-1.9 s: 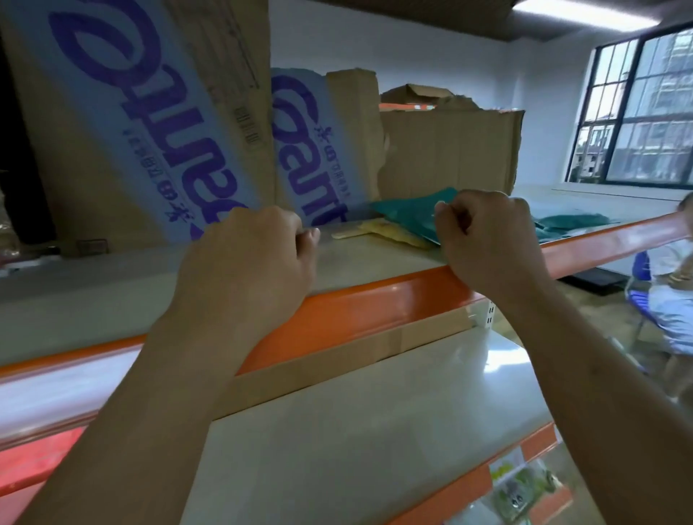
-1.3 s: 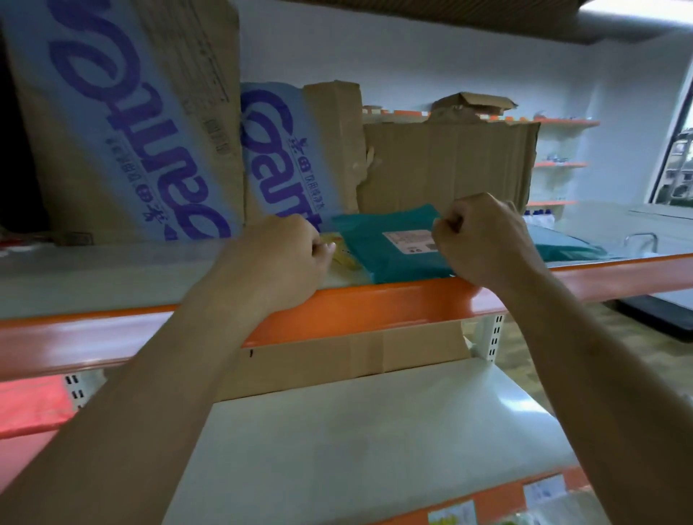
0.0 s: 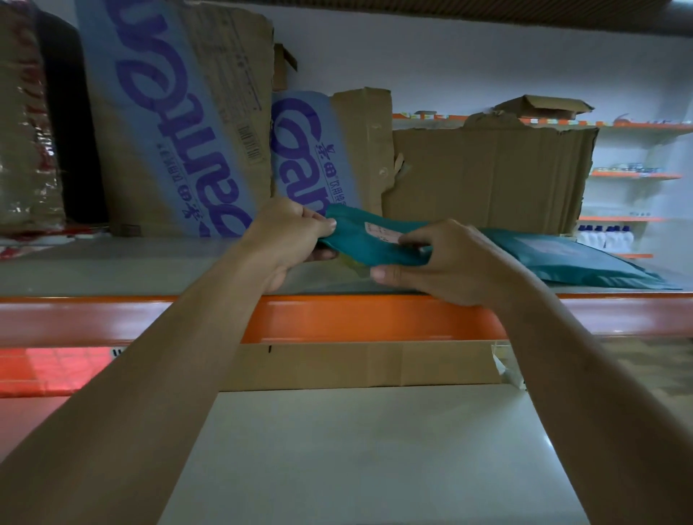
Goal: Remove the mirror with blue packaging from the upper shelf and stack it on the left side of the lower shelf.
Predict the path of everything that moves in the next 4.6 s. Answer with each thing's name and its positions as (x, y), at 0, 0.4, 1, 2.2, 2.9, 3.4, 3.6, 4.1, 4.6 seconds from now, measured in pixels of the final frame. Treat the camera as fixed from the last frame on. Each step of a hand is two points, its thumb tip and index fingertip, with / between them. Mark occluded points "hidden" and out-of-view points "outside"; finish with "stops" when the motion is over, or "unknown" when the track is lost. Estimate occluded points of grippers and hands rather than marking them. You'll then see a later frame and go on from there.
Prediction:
mirror in teal-blue cartoon packaging: (381, 238) (361, 235) (302, 184) (135, 318) outside outside outside outside outside
left hand: (336, 220)/(334, 225) (308, 221)/(317, 231) (248, 217)/(255, 240) (7, 298)/(18, 295) outside outside outside outside outside
right hand: (369, 268)/(388, 252) (374, 237)/(375, 242) (349, 161)/(344, 206) (262, 281)/(220, 322) (197, 485)/outside outside outside outside outside

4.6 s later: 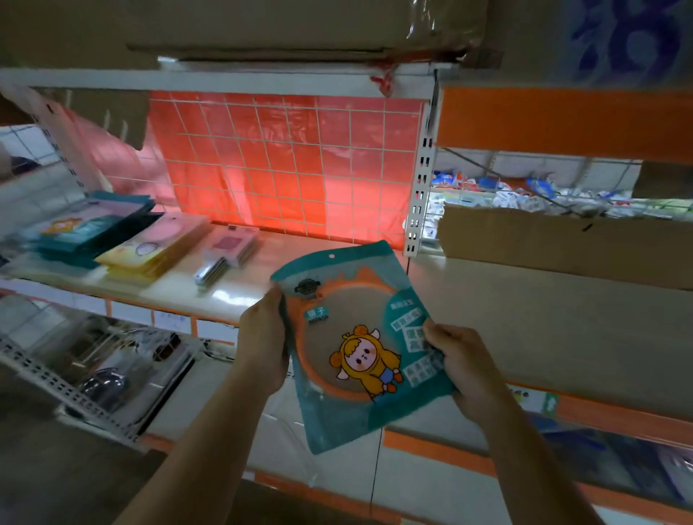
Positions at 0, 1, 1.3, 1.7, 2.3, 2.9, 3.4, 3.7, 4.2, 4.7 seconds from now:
mirror in teal-blue cartoon packaging: (360, 342) (249, 331) (249, 310) (251, 279) (197, 266) (169, 260) (188, 248) (172, 243) (125, 233) (103, 232)
left hand: (284, 286)/(303, 297) (170, 262)/(183, 282) (179, 247)/(198, 248) (192, 220)/(197, 233) (138, 204)/(154, 216) (114, 199)/(107, 218) (132, 199)/(141, 219) (114, 199)/(127, 219) (76, 196)/(71, 205) (64, 195)/(69, 208)
right hand: (421, 324)/(408, 341) (289, 308)/(278, 332) (288, 288)/(276, 310) (292, 257)/(280, 273) (227, 247)/(211, 267) (195, 242)/(181, 263) (213, 226)/(200, 245) (195, 225)/(183, 245) (137, 220)/(133, 239) (113, 227)/(101, 234)

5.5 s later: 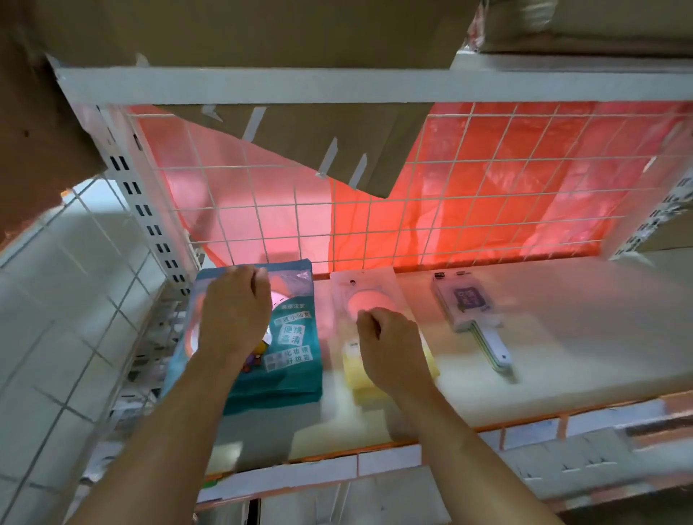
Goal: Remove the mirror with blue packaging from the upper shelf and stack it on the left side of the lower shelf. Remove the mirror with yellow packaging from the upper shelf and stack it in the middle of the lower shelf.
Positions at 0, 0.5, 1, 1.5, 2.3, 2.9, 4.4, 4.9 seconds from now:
left hand: (250, 264)/(255, 297) (459, 283)/(460, 313) (683, 297)/(686, 336) outside outside outside outside outside
right hand: (363, 310)/(367, 340) (571, 306)/(592, 349) outside outside outside outside outside outside

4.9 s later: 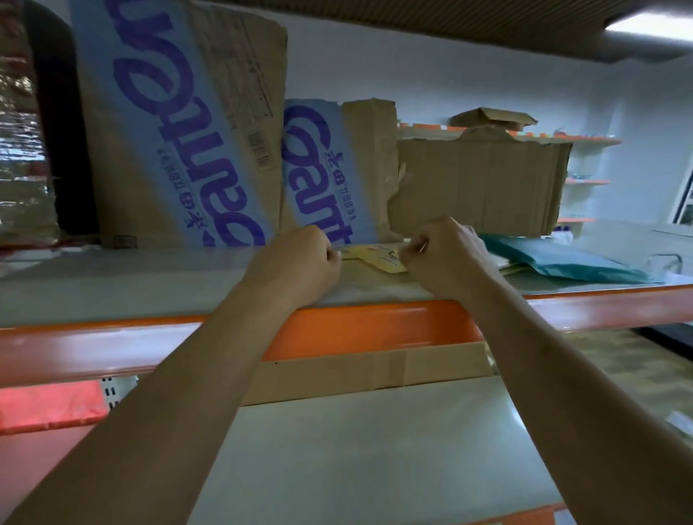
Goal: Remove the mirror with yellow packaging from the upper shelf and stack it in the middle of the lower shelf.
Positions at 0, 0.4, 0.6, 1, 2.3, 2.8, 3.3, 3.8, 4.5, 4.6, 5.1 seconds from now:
hand mirror in yellow packaging: (381, 258) (371, 256) (381, 240) (376, 234) (310, 230) (285, 268) (204, 271) (158, 331) outside outside outside
left hand: (341, 244)/(323, 276) (337, 252)/(318, 282) (337, 252)/(323, 281) (319, 241)/(313, 234) (269, 226)/(281, 223) (274, 260)/(288, 264) (163, 294)/(169, 279) (101, 394)/(116, 371) outside outside outside
right hand: (406, 245)/(408, 259) (397, 262)/(397, 273) (401, 235)/(400, 256) (420, 225)/(418, 254) (377, 261)/(376, 256) (359, 290)/(352, 269) (334, 305)/(330, 307) (248, 360)/(225, 380) (276, 419)/(241, 446) (274, 438)/(239, 461) outside

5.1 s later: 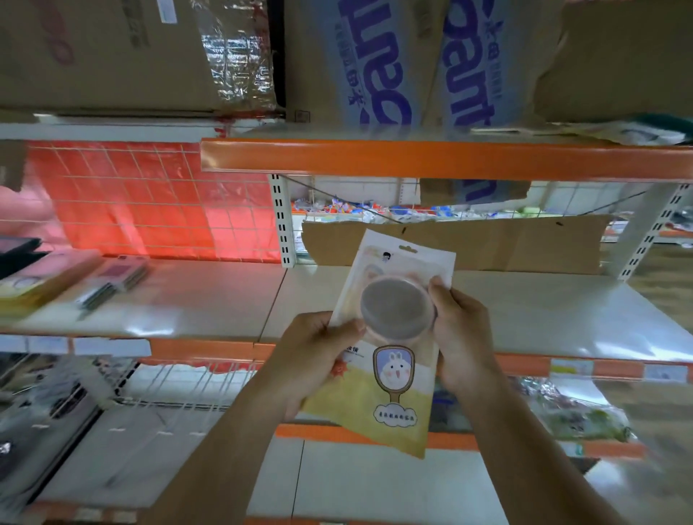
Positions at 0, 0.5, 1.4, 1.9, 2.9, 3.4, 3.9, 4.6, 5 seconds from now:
hand mirror in yellow packaging: (388, 341) (293, 343) (205, 314) (188, 294) (105, 280) (92, 263) (49, 263) (44, 278) (45, 279)
left hand: (363, 323)/(364, 342) (256, 313)/(264, 347) (167, 294)/(158, 317) (152, 278)/(147, 302) (76, 266)/(69, 288) (61, 252)/(51, 265) (23, 255)/(11, 267) (14, 271)/(17, 277) (17, 281)/(6, 283)
right hand: (432, 271)/(417, 301) (343, 277)/(339, 306) (254, 266)/(249, 295) (234, 252)/(228, 272) (157, 241)/(144, 260) (139, 232)/(128, 246) (93, 238)/(82, 250) (71, 258)/(69, 258) (72, 258)/(82, 258)

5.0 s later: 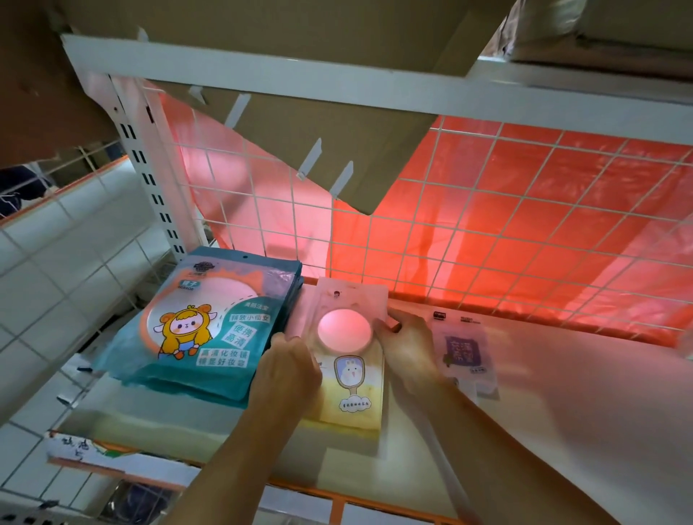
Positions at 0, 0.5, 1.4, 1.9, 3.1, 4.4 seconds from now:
left hand: (311, 355)/(303, 362) (307, 347)/(307, 353) (450, 317)/(439, 347) outside outside unknown
right hand: (377, 316)/(375, 309) (383, 330)/(369, 333) (553, 344)/(535, 382) outside outside unknown

